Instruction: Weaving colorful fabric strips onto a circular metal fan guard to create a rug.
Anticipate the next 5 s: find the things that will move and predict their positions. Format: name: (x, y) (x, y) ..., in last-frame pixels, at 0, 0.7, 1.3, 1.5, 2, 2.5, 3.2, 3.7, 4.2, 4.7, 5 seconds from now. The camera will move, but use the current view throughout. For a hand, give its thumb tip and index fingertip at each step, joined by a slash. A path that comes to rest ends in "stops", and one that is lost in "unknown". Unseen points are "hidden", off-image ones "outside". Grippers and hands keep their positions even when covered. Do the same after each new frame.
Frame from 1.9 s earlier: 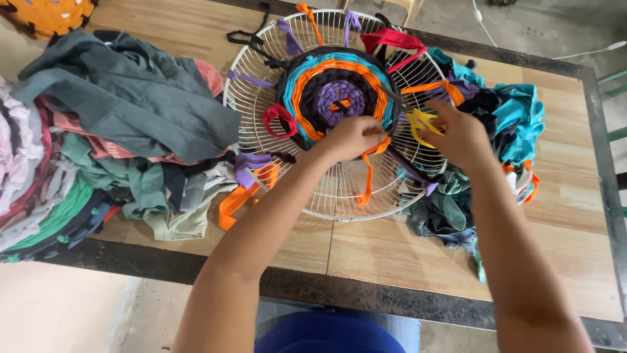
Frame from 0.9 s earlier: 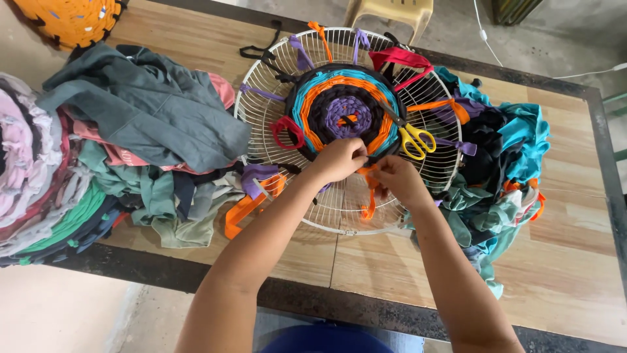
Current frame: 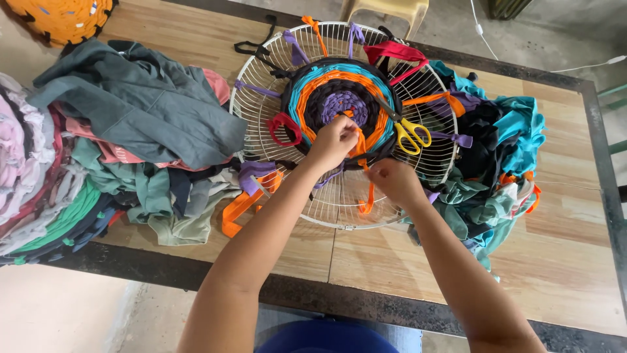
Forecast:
orange fabric strip: (362, 157) (377, 158) (375, 166) (372, 170) (375, 166) (374, 165) (356, 169) (354, 179) (345, 171) (345, 154) (348, 158)
left hand: (358, 134)/(357, 132) (366, 156)/(365, 150) (367, 156)/(363, 157) (365, 157)/(366, 160) (366, 156)/(373, 146) (360, 163)/(352, 156) (344, 160)/(338, 154) (337, 160)/(331, 159) (348, 145)/(356, 152) (333, 143)/(339, 149) (355, 174)/(359, 168)
right hand: (367, 176)/(374, 172) (396, 153)/(383, 157) (381, 165)/(375, 157) (372, 168)/(365, 157) (378, 159)/(373, 161) (376, 173)/(379, 164) (362, 189)/(362, 171) (363, 205)/(363, 197) (360, 186)/(350, 181) (373, 158)/(365, 157) (345, 144)/(328, 127)

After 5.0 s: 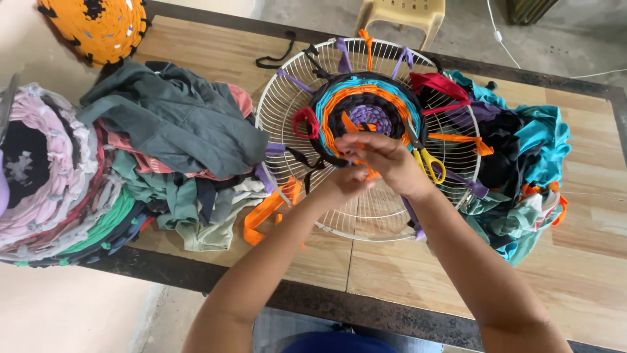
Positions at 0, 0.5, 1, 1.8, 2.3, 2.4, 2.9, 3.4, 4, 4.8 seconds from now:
orange fabric strip: (365, 167) (353, 148) (350, 166) (355, 171) (363, 164) (362, 168) (359, 173) (357, 173) (357, 176) (366, 164)
left hand: (372, 183)/(376, 176) (354, 163)/(357, 169) (358, 174)/(343, 169) (354, 167)/(354, 170) (342, 185)/(343, 183) (340, 190)/(340, 192) (363, 184)/(347, 184) (353, 180)/(345, 182) (348, 188)/(341, 187) (369, 178)/(380, 142)
right hand: (362, 154)/(346, 137) (358, 173)/(354, 162) (357, 168)/(352, 156) (352, 189)/(361, 176) (398, 136)/(380, 142) (398, 133)/(395, 139) (367, 176)/(367, 168) (365, 172)/(374, 175) (374, 170)/(381, 171) (384, 156)/(378, 174)

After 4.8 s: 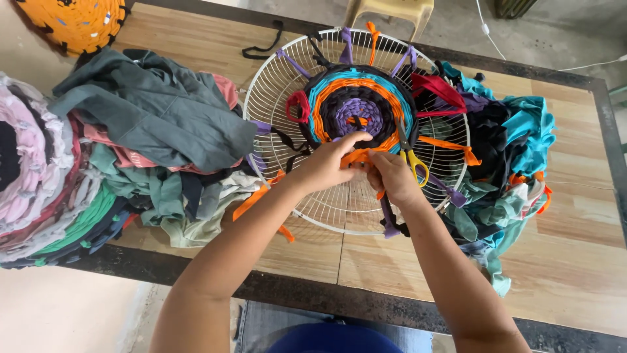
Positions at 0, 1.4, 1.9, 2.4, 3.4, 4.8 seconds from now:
left hand: (359, 172)/(370, 135) (343, 170)/(330, 172) (343, 173)/(334, 184) (347, 182)/(335, 186) (340, 156)/(331, 157) (348, 157)/(350, 147)
right hand: (374, 150)/(369, 169) (379, 134)/(369, 145) (400, 117)/(396, 125) (398, 106)/(395, 119) (369, 164)/(370, 174) (363, 171)/(357, 171)

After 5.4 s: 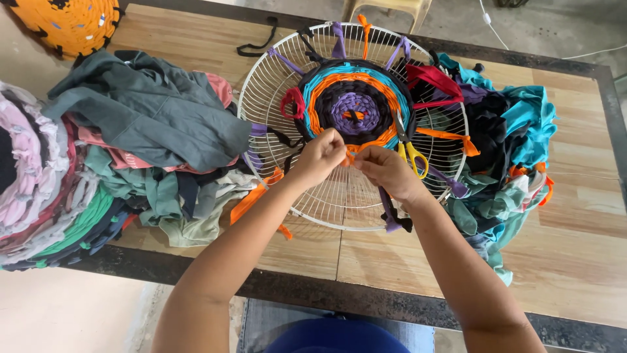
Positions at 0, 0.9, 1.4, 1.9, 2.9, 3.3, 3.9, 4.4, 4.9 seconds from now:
orange fabric strip: (350, 156) (331, 159) (333, 170) (320, 153) stops
black fabric strip: (394, 212) (394, 212) (394, 212) (394, 212) (362, 210) (365, 218) (362, 211) (359, 215) (359, 217)
purple fabric strip: (390, 221) (390, 221) (390, 221) (390, 221) (390, 221) (390, 221) (390, 221) (347, 223) (351, 222)
left hand: (346, 151)/(342, 152) (337, 92)/(334, 96) (340, 109)/(328, 119) (377, 206)/(356, 213) (348, 209)/(342, 206) (364, 223)/(362, 213) (360, 177)/(361, 182) (347, 222)/(347, 216) (347, 225)/(348, 218)
right hand: (356, 162)/(355, 165) (342, 209)/(346, 209) (354, 190)/(347, 185) (397, 190)/(395, 176) (376, 207)/(377, 202) (375, 208)/(372, 204) (359, 219)/(355, 213) (365, 214)/(354, 205) (361, 216)/(358, 209)

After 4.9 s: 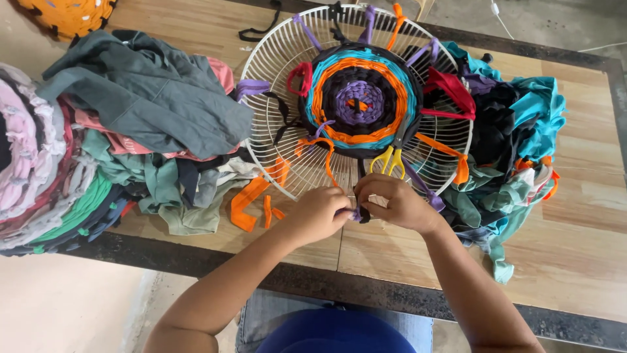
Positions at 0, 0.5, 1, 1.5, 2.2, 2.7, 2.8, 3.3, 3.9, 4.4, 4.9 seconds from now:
black fabric strip: (363, 208) (365, 201) (367, 197) (365, 196) (355, 191) (347, 186) (347, 186) (341, 187) (339, 189) (334, 190) (332, 193)
right hand: (364, 207)/(361, 200) (372, 217)/(370, 214) (373, 215)/(372, 210) (371, 215)/(375, 210) (367, 214)/(369, 210) (357, 207)/(356, 207) (357, 210)/(359, 206) (361, 224)/(362, 214) (354, 214)/(350, 209) (359, 213)/(353, 206) (361, 209)/(363, 203)

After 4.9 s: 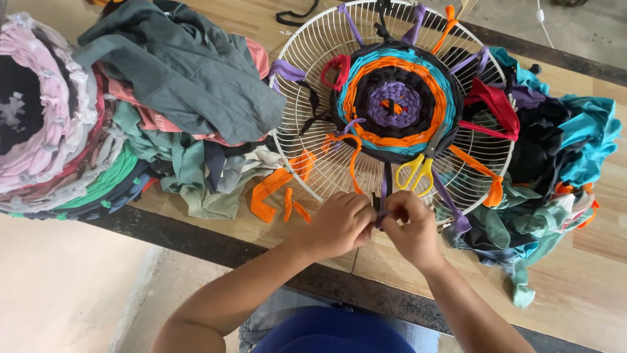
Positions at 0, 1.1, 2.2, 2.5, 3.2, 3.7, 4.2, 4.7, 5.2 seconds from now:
black fabric strip: (377, 203) (378, 204) (362, 181) (363, 184) (376, 177) (386, 165) (438, 131) (453, 118) (453, 118)
purple fabric strip: (382, 211) (366, 193) (376, 181) (376, 181) (376, 181) (376, 181) (376, 181) (371, 169) (407, 152)
left hand: (370, 229)/(369, 218) (374, 191)/(371, 192) (361, 168)/(372, 164) (372, 158)/(379, 160) (381, 155)/(392, 141) (379, 164)/(383, 155) (373, 174)/(373, 164) (382, 147)/(383, 150) (387, 159)/(388, 160)
right hand: (388, 215)/(391, 210) (384, 200)/(382, 201) (389, 159)/(386, 153) (392, 153)/(391, 150) (396, 158)/(394, 162) (395, 161)/(393, 157) (464, 86)/(456, 87) (385, 164)/(385, 146) (416, 136)/(417, 134)

